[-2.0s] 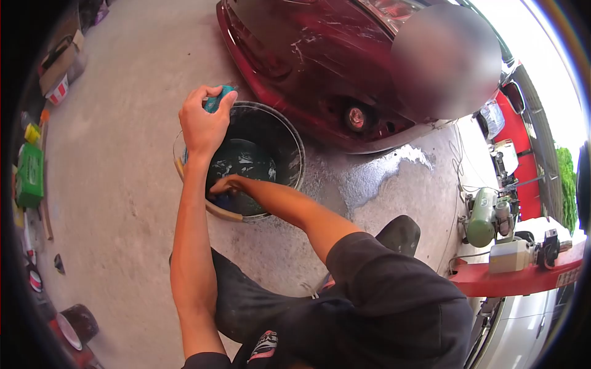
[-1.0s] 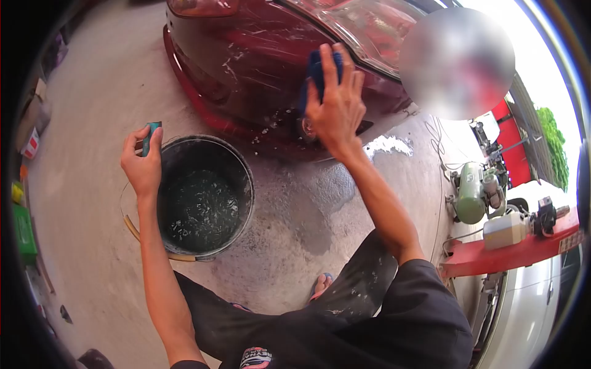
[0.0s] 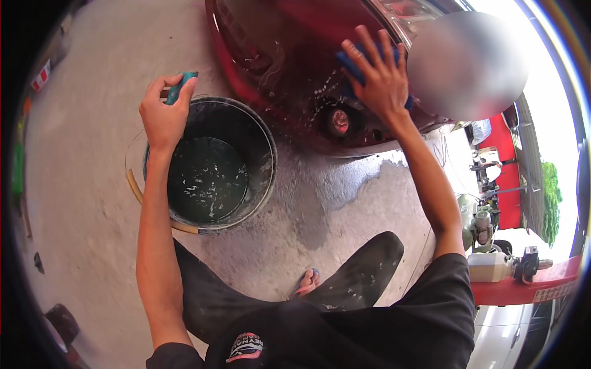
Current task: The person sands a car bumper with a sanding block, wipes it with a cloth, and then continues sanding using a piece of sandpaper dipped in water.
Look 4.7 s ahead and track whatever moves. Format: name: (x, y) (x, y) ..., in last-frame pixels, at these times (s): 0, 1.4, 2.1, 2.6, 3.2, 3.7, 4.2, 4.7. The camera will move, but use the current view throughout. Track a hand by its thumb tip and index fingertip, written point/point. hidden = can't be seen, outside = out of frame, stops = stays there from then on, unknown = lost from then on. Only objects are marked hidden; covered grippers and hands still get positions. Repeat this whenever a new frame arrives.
teal sanding block: (180, 88) (197, 92) (225, 162) (206, 163) (183, 165) (189, 179) stops
dark blue cloth: (362, 66) (188, 170) (209, 200) (209, 200) (209, 200) (209, 200) (209, 200) hidden
gray sandpaper sheet: hidden hidden hidden (228, 180) (260, 156) (242, 152) (229, 150) (370, 73)
black bucket with wire handle: (211, 163) (211, 163) (208, 164) (226, 160) (221, 160) (211, 158) (211, 163) (212, 164)
left hand: (192, 81)/(181, 82) (206, 90)/(197, 89) (228, 164)/(215, 163) (242, 149)/(233, 162) (223, 144)/(206, 136) (242, 114)/(245, 101) (243, 123)/(243, 106) (432, 1)/outside
right hand: (353, 68)/(343, 44) (186, 184)/(181, 164) (251, 154)/(249, 149) (237, 168)/(245, 149) (263, 154)/(266, 154) (211, 179)/(208, 173) (240, 151)/(245, 152) (360, 53)/(384, 81)

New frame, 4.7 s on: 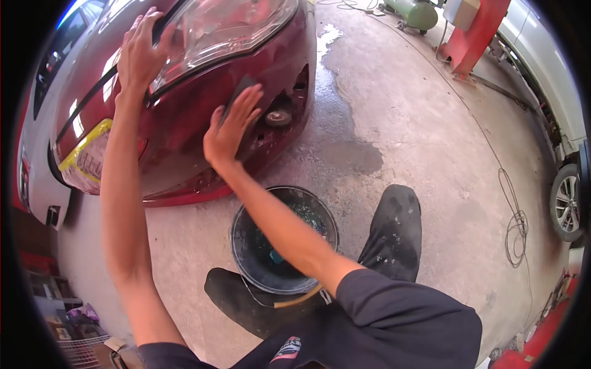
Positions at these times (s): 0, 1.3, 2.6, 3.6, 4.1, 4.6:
gray sandpaper sheet: (242, 100) (271, 241) (256, 91) (289, 72) (269, 80) hidden
left hand: (166, 24)/(157, 12) (162, 34)/(155, 16) (156, 31)/(162, 9) (161, 28)/(166, 8) (162, 30)/(166, 11) (168, 29)/(159, 17)
right hand: (220, 106)/(252, 87) (278, 247)/(272, 241) (244, 97)/(273, 79) (273, 73)/(302, 68) (256, 87)/(284, 69) (284, 34)/(298, 27)

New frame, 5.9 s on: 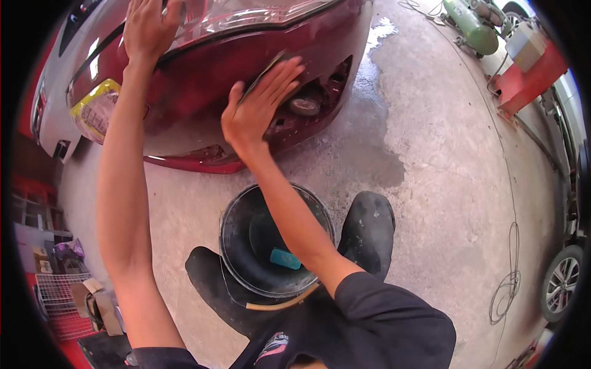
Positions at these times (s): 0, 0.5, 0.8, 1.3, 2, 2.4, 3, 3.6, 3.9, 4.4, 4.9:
gray sandpaper sheet: (263, 76) (336, 31) (296, 64) (352, 33) (338, 56) (343, 52) (296, 78) (340, 31) (326, 39) (334, 36) (278, 74)
right hand: (246, 79)/(293, 60) (323, 31)/(352, 21) (285, 63)/(322, 45) (324, 33)/(356, 22) (327, 49)/(357, 50) (327, 45)/(359, 40) (285, 72)/(325, 65) (317, 33)/(355, 30) (302, 40)/(343, 30) (310, 33)/(351, 25) (261, 77)/(301, 58)

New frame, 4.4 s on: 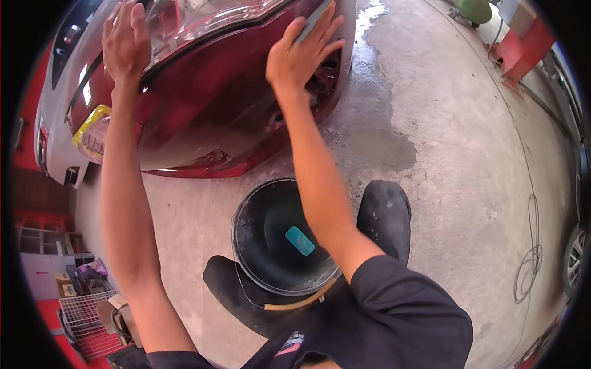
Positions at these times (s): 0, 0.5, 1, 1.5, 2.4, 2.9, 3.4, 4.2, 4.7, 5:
gray sandpaper sheet: (313, 21) (262, 70) (307, 39) (340, 25) (337, 32) (275, 82) (295, 58) (292, 12) (254, 49) (243, 54)
right hand: (288, 22)/(329, 6) (246, 76)/(283, 49) (286, 41)/(324, 22) (308, 32)/(337, 19) (316, 34)/(346, 33) (260, 81)/(298, 63) (277, 58)/(319, 41) (271, 22)/outside (234, 59)/(277, 28) (237, 55)/(277, 23)

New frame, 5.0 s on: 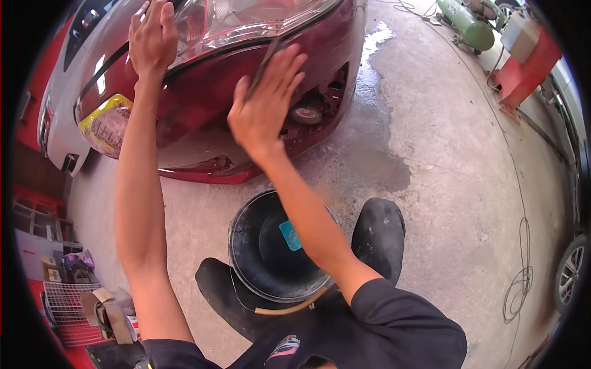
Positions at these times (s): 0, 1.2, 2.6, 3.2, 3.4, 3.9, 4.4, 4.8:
gray sandpaper sheet: (262, 68) (312, 27) (325, 22) (296, 35) (312, 27) (256, 65) (260, 71) (251, 159)
left hand: (166, 7)/outside (166, 7)/outside (167, 5)/outside (168, 5)/outside (168, 5)/outside (164, 7)/outside (158, 10)/outside (166, 19)/outside
right hand: (257, 68)/(296, 44) (289, 35)/(333, 23) (313, 17)/(348, 14) (282, 45)/(323, 26) (287, 37)/(332, 22) (244, 86)/(279, 51) (253, 98)/(268, 53) (254, 180)/(251, 146)

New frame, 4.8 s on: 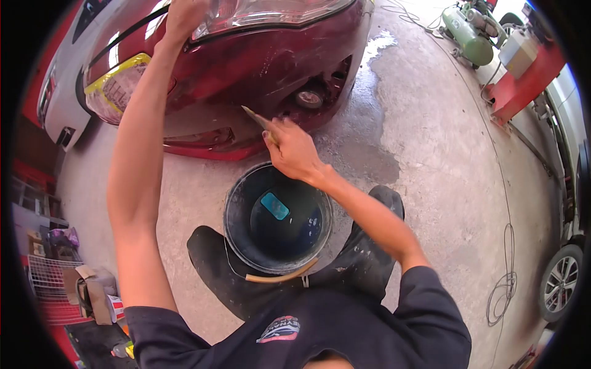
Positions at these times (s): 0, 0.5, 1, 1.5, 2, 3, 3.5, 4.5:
gray sandpaper sheet: (261, 123) (275, 158) (288, 204) (273, 66) (251, 64) (271, 68) (298, 63) (333, 49)
left hand: outside (281, 151)/(291, 153) (286, 206)/(282, 206) (255, 59)/(288, 44) (230, 62)/(269, 42) (257, 63)/(279, 41) (281, 57)/(304, 38) (311, 45)/(340, 30)
right hand: (262, 141)/(262, 112) (291, 170)/(298, 159) (307, 164)/(307, 167) (300, 161)/(300, 166) (298, 162)/(303, 166) (296, 167)/(312, 169) (297, 163)/(306, 167) (289, 164)/(297, 167)

